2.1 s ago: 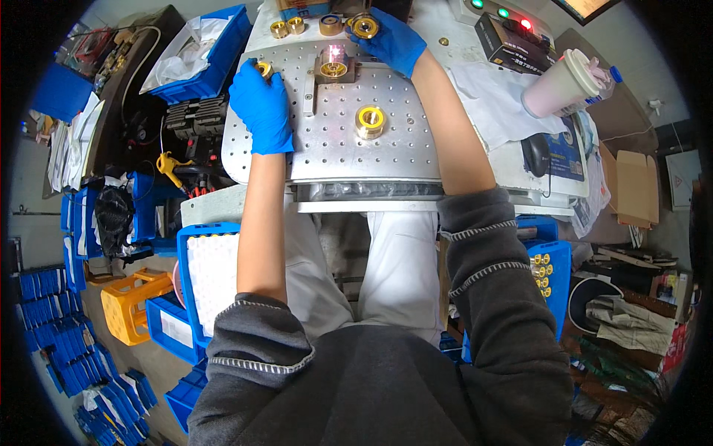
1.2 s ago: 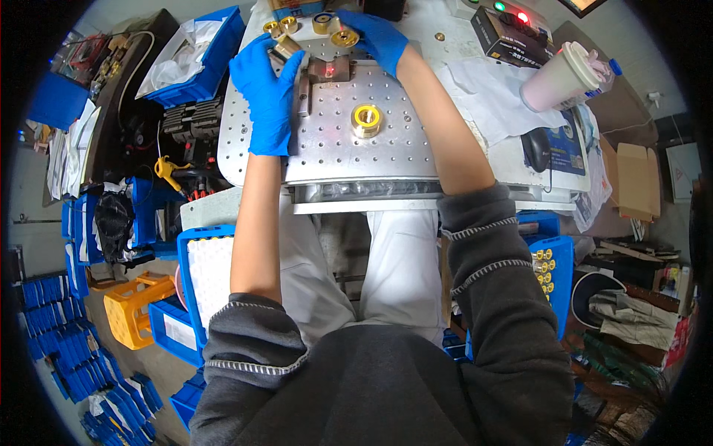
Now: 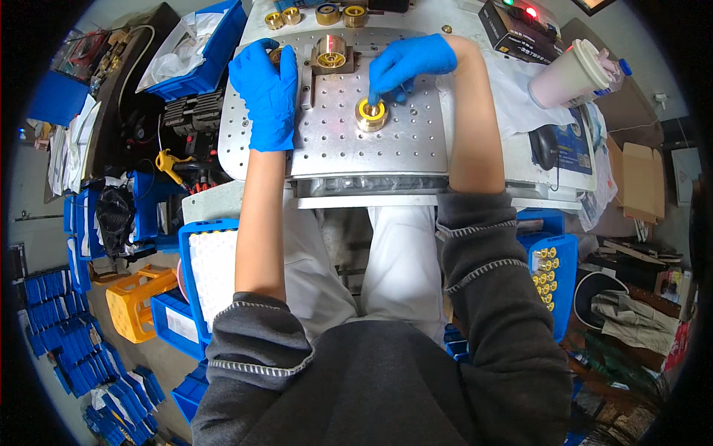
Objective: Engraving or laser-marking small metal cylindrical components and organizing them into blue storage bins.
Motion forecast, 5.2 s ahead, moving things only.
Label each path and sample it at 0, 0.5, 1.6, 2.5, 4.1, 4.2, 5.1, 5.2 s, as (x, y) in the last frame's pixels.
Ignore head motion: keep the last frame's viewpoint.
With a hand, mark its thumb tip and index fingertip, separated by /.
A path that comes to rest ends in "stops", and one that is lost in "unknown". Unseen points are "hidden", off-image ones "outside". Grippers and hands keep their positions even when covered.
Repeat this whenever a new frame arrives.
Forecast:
brass cylindrical fitting with yellow ring: (331, 52) (331, 52) (331, 52) (331, 52) (281, 81) (281, 81) (295, 80) (295, 80)
brass cylindrical fitting with yellow ring: (371, 114) (369, 90) (382, 7) hidden (329, 49) (329, 50) stops
left hand: (292, 50)/(273, 47) (289, 51)/(271, 48) (288, 48)/(275, 48) (289, 51)/(275, 48) (288, 94)/(271, 78) (288, 94)/(271, 78) (282, 59)/(277, 51) (283, 60)/(278, 52)
right hand: (370, 77)/(366, 86) (360, 71)/(368, 81) outside outside (331, 30)/(328, 38) (331, 31)/(328, 38) (342, 14)/(338, 29) (340, 14)/(336, 29)

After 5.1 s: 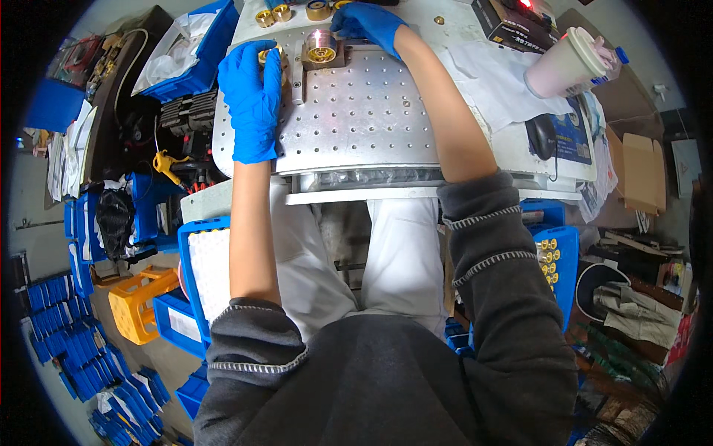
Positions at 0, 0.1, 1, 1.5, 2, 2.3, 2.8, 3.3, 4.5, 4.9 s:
brass cylindrical fitting with yellow ring: (265, 56) (265, 56) (265, 56) (265, 56) (265, 56) (265, 56) (265, 56) (265, 56) (265, 56) (281, 49)
brass cylindrical fitting with yellow ring: (321, 47) (321, 47) (321, 47) (321, 47) (321, 47) (321, 47) (321, 47) (321, 47) (252, 81) hidden
handful of brass fittings: hidden hidden (545, 242) (542, 240) (554, 248) (555, 244) (427, 110) (374, 92) hidden hidden
left hand: (277, 53)/(272, 45) (278, 54)/(273, 46) (260, 49)/(262, 40) (257, 49)/(260, 41) (282, 41)/(287, 33) (271, 51)/(274, 44) (284, 52)/(281, 43) (308, 51)/(297, 39) (261, 81)/(243, 72) (281, 68)/(278, 49)
right hand: (338, 7)/(334, 22) (335, 8)/(332, 22) (543, 241)/(551, 240) (542, 234)/(549, 234) (557, 242)/(553, 247) (556, 242)/(560, 239) (441, 124)/(438, 93) (372, 100)/(375, 82) (310, 29)/(320, 20) (295, 35)/(324, 41)

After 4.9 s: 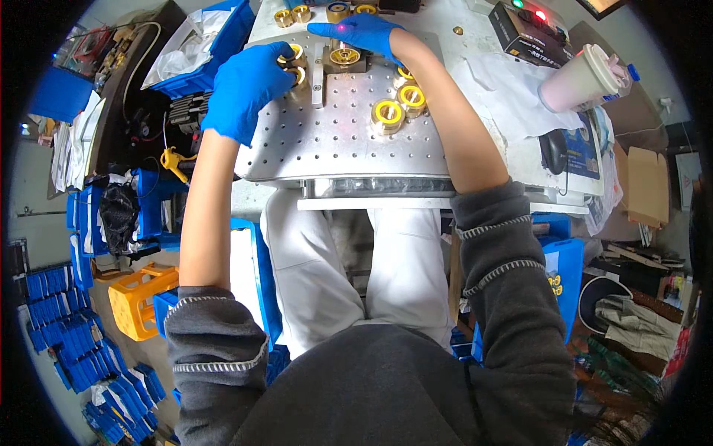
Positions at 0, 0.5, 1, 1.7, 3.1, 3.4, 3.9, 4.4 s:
brass cylindrical fitting with yellow ring: (293, 52) (310, 56) hidden hidden hidden hidden hidden hidden
brass cylindrical fitting with yellow ring: (403, 75) (403, 75) (403, 75) (403, 75) (419, 69) (413, 14) (406, 2) (367, 23)
handful of brass fittings: (293, 65) (303, 69) (188, 223) (240, 234) (229, 247) stops
left hand: (293, 72)/(290, 52) (286, 71)/(295, 52) (188, 228)/(189, 217) (242, 238)/(242, 229) (299, 45)/(288, 34) (308, 44)/(297, 33) (319, 44)/(310, 33) (342, 55)/(332, 32)
right hand: (309, 38)/(337, 46) outside/(378, 16) outside/(379, 14) outside/(398, 13) (408, 48)/(411, 59) outside/(399, 10) outside/(404, 2) (371, 1)/(362, 13)

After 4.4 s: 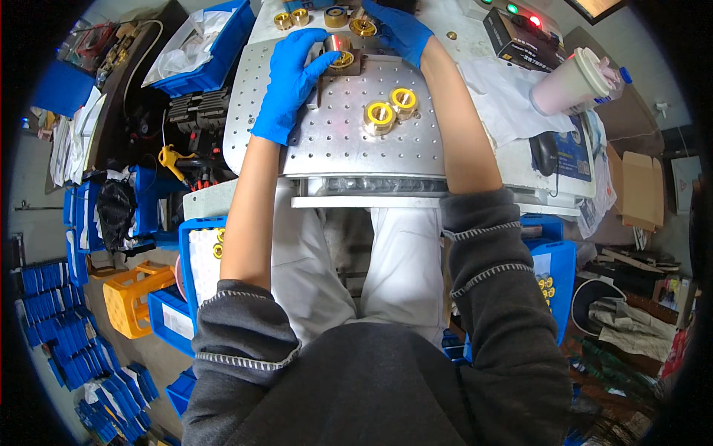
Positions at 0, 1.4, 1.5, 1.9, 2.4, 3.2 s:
brass cylindrical fitting with yellow ring: (339, 52) (273, 59) (277, 56) (273, 57) (276, 56) (270, 55)
brass cylindrical fitting with yellow ring: (363, 26) (339, 53) stops
brass cylindrical fitting with yellow ring: (403, 104) (403, 104) (403, 104) (399, 91) (402, 78) (400, 7)
left hand: (338, 57)/(330, 34) (297, 51)/(278, 54) (295, 49)/(277, 53) (293, 48)/(273, 53) (293, 50)/(268, 50) (288, 57)/(262, 48)
right hand: (368, 5)/(359, 16) (379, 17)/(376, 25) (392, 53)/(390, 64) (398, 74)/(402, 85) (390, 61)/(398, 70) outside

